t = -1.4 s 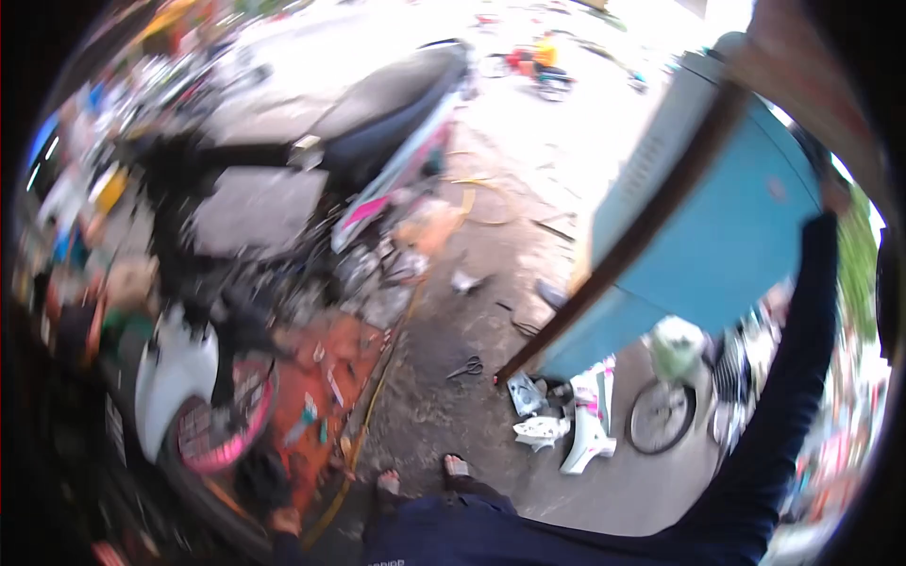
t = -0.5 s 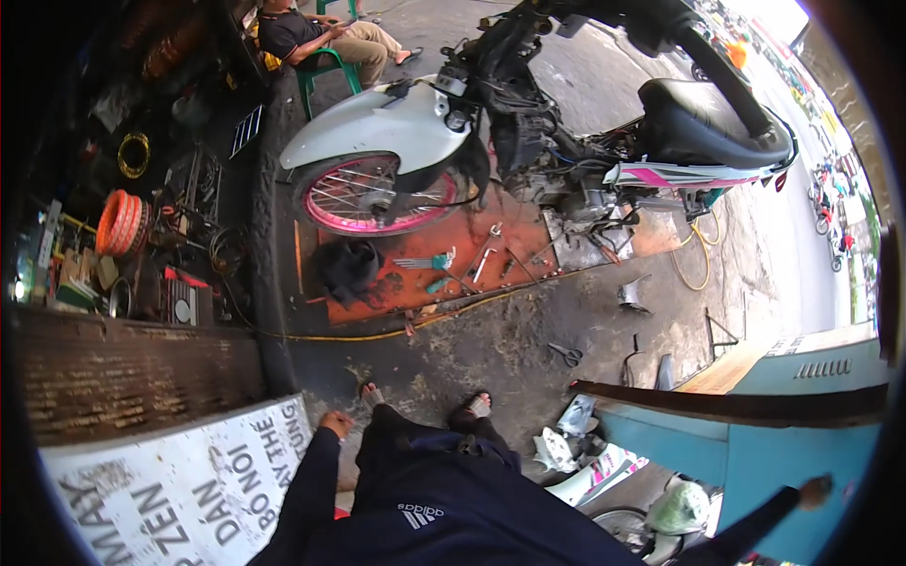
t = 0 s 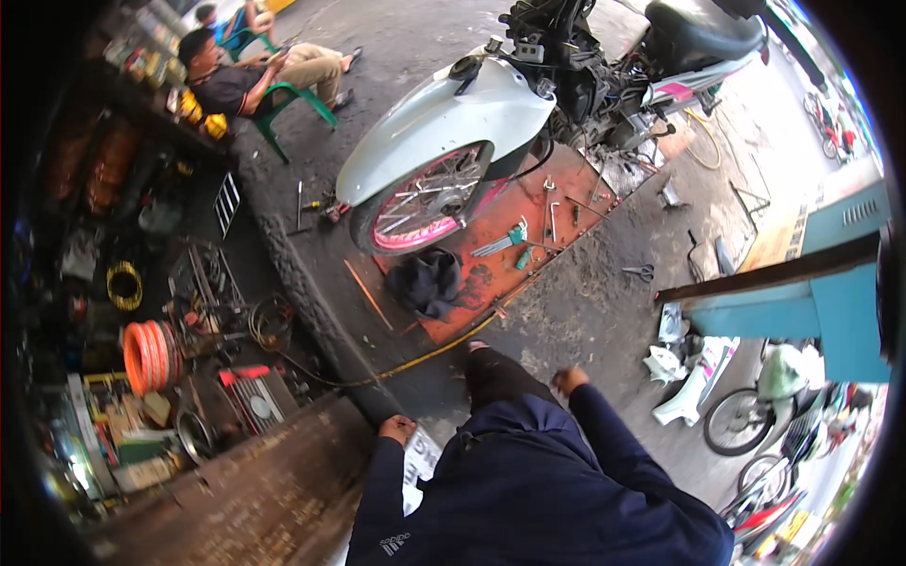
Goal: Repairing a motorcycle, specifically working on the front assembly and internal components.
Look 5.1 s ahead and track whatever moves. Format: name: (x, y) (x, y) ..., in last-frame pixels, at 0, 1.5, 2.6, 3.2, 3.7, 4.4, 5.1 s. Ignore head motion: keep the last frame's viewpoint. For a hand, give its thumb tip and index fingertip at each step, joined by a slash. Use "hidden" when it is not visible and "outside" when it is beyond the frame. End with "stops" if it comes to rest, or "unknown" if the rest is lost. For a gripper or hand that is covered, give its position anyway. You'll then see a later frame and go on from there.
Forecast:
round black horn: (464, 68) (464, 68) (464, 68) (464, 68) (464, 68) (464, 68) (486, 63)
small silver regulator box: (528, 51) (528, 51) (528, 51) (548, 55) (536, 33) (523, 48) (530, 45)
left hand: (414, 424)/(409, 422) (299, 338)/(295, 342) (381, 165)/(398, 162) (534, 64)/(535, 60) (536, 48)/(538, 35) (516, 64)/(521, 41) (525, 48)/(530, 56)
right hand: (556, 379)/(558, 381) (520, 294)/(522, 297) (484, 269)/(486, 269) (551, 67)/(559, 71) (539, 61)/(546, 58) (529, 81)/(539, 79) (498, 84)/(519, 85)

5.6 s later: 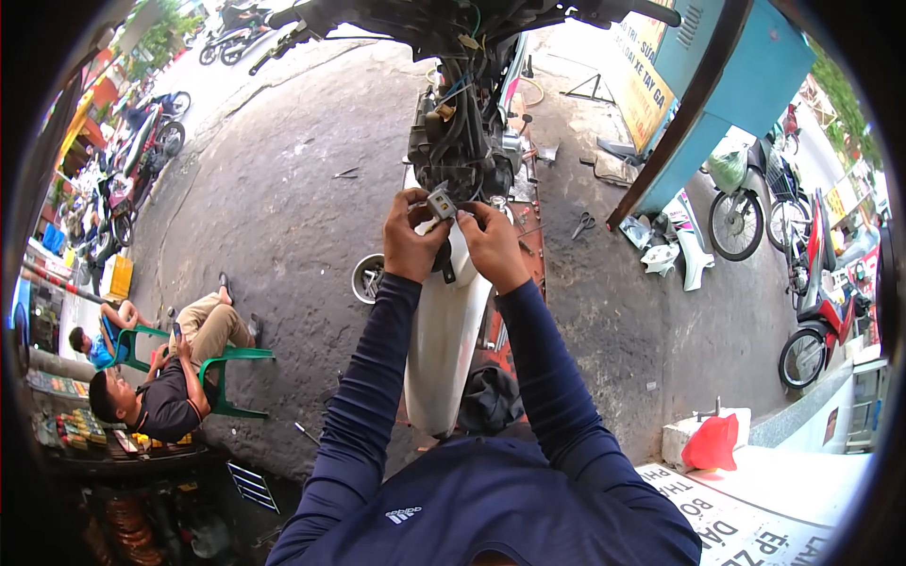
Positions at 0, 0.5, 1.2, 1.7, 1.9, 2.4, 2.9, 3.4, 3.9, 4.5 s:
small silver regulator box: (443, 202) (434, 206) (441, 203) (466, 218) (463, 213) (471, 222) (448, 223) (460, 203) stops
left hand: (448, 220)/(430, 192) (438, 222)/(428, 186) (432, 219)/(427, 185) (447, 220)/(457, 193) (445, 220)/(461, 196) (450, 225)/(460, 200) (429, 212)/(438, 199) (438, 222)/(439, 196) (450, 219)/(435, 189) (449, 215)/(435, 186)
right hand: (462, 213)/(460, 207) (452, 221)/(456, 210) (459, 209)/(452, 218) (483, 213)/(472, 227) (473, 206)/(463, 220) (458, 220)/(477, 218) (447, 230)/(461, 218) (454, 211)/(463, 199) (451, 204)/(457, 202) (451, 201)/(461, 203)

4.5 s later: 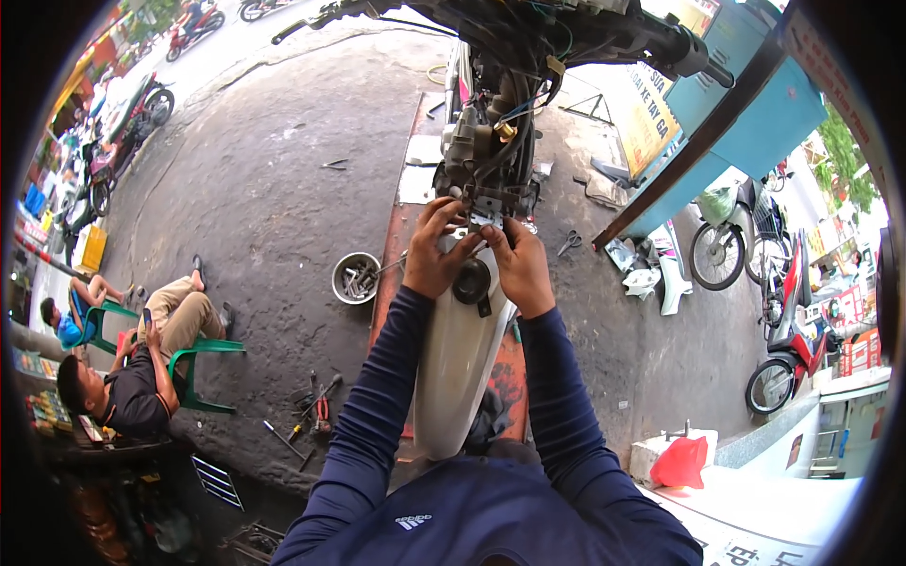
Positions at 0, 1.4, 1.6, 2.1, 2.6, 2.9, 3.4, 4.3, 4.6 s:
round black horn: (471, 282) (515, 183) (498, 187) (499, 182) (502, 180) (502, 183) (490, 192) (446, 195) (453, 193)
small silver regulator box: (484, 224) (487, 226) (487, 228) (485, 228) (483, 232) (484, 233) (477, 233) (459, 235) (462, 235)
left hand: (478, 237)/(466, 203) (486, 241)/(480, 206) (486, 241)/(479, 206) (486, 242)/(475, 201) (478, 242)/(477, 207) (481, 244)/(482, 208) (471, 247)/(474, 214) (467, 254)/(450, 213) (471, 254)/(456, 212)
right hand: (486, 225)/(490, 225) (531, 174)/(522, 179) (507, 177)/(507, 176) (501, 180)/(522, 166) (507, 176)/(521, 162) (506, 178)/(521, 164) (522, 187)/(531, 168) (507, 207)/(514, 197) (495, 210)/(501, 202)

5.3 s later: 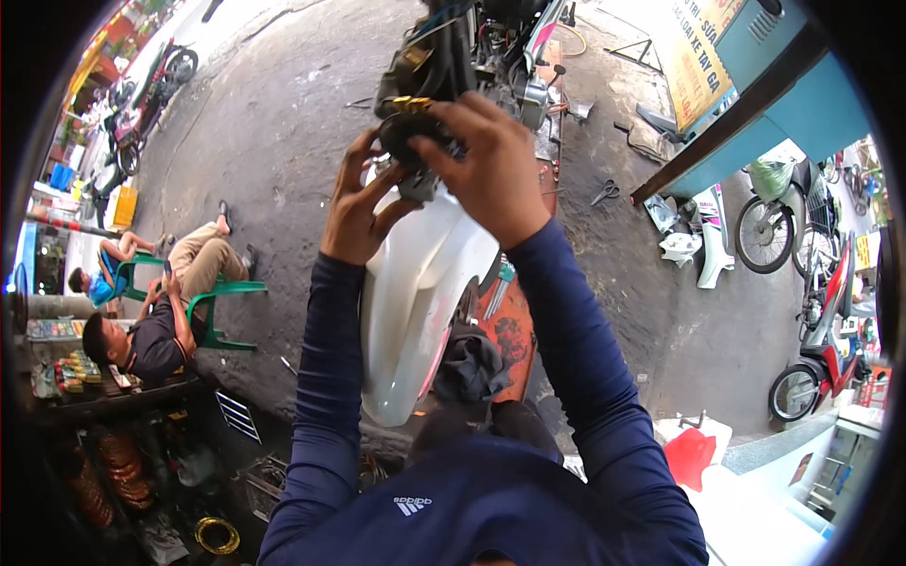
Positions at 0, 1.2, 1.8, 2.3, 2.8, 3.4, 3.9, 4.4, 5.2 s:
round black horn: (409, 137) (458, 123) (470, 127) (436, 144) (466, 124) (462, 125) (466, 123) (453, 124) (439, 126)
small silver regulator box: (418, 185) (442, 176) (441, 177) (450, 185) (448, 180) (457, 182) (464, 181) (458, 183) (439, 192)
left hand: (417, 204)/(410, 161) (439, 193)/(428, 142) (437, 193)/(432, 141) (433, 157)/(426, 106) (462, 120)/(457, 97) (457, 117)/(443, 95) (461, 110)/(443, 96) (447, 115)/(432, 101) (427, 112)/(420, 113)
right hand: (425, 144)/(437, 115) (468, 171)/(475, 160) (451, 153)/(464, 139) (451, 155)/(462, 143) (457, 155)/(466, 156) (466, 156)/(476, 150) (471, 153)/(478, 142) (463, 156)/(470, 136) (441, 157)/(463, 135)

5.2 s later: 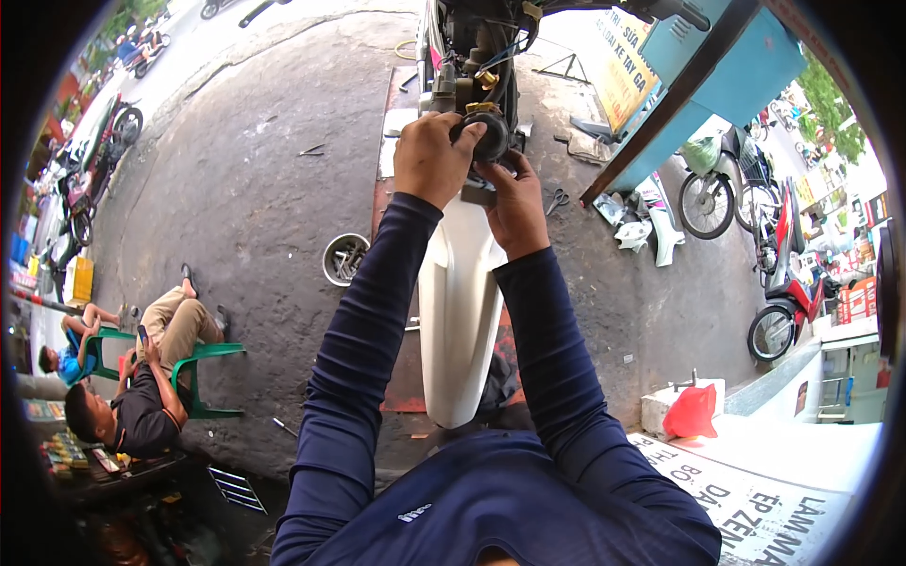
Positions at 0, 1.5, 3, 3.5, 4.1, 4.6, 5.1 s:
left hand: (478, 125)/(462, 128) (471, 142)/(457, 170) (462, 178)/(457, 167) (468, 174)/(461, 162) (465, 169)/(446, 159) (461, 159)/(490, 99) (480, 164)/(482, 97)
right hand: (482, 163)/(492, 146) (484, 178)/(486, 169) (495, 173)/(487, 159) (496, 172)/(486, 159) (494, 170)/(485, 161) (495, 169)/(492, 160) (487, 170)/(495, 164)

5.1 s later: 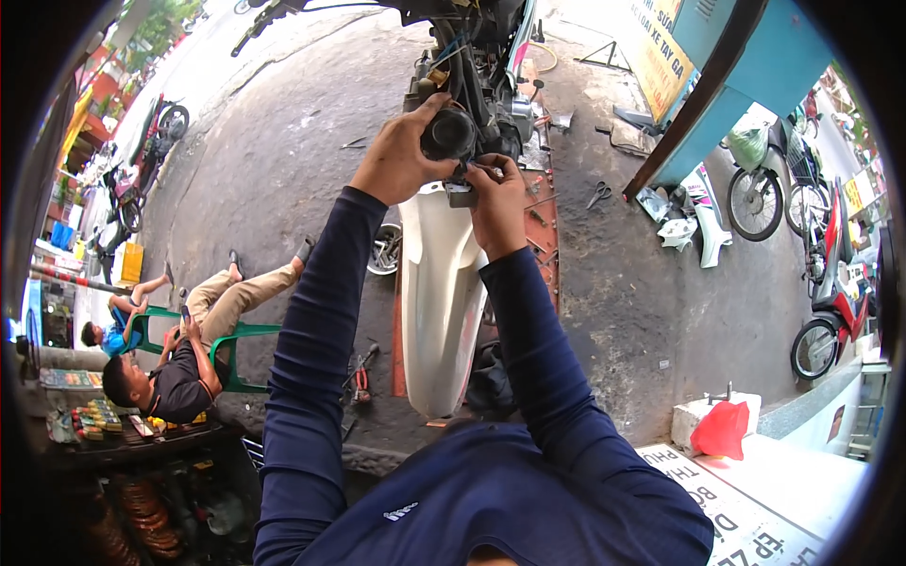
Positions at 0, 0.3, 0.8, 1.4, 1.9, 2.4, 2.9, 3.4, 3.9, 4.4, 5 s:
left hand: (452, 161)/(450, 93) (453, 164)/(451, 99) (447, 158)/(448, 93) (442, 159)/(454, 95) (442, 159)/(466, 102) (430, 167)/(410, 144) (446, 164)/(448, 161) (445, 166)/(449, 157) (438, 165)/(439, 151) stops
right hand: (469, 165)/(480, 159) (474, 162)/(478, 157) (475, 162)/(473, 152) (468, 166)/(469, 157) (466, 158)/(466, 153) (468, 161)/(468, 154) (466, 160)/(465, 156) (470, 163)/(467, 159) (467, 162)/(480, 153) (470, 156)/(480, 122) (454, 135)/(436, 96)

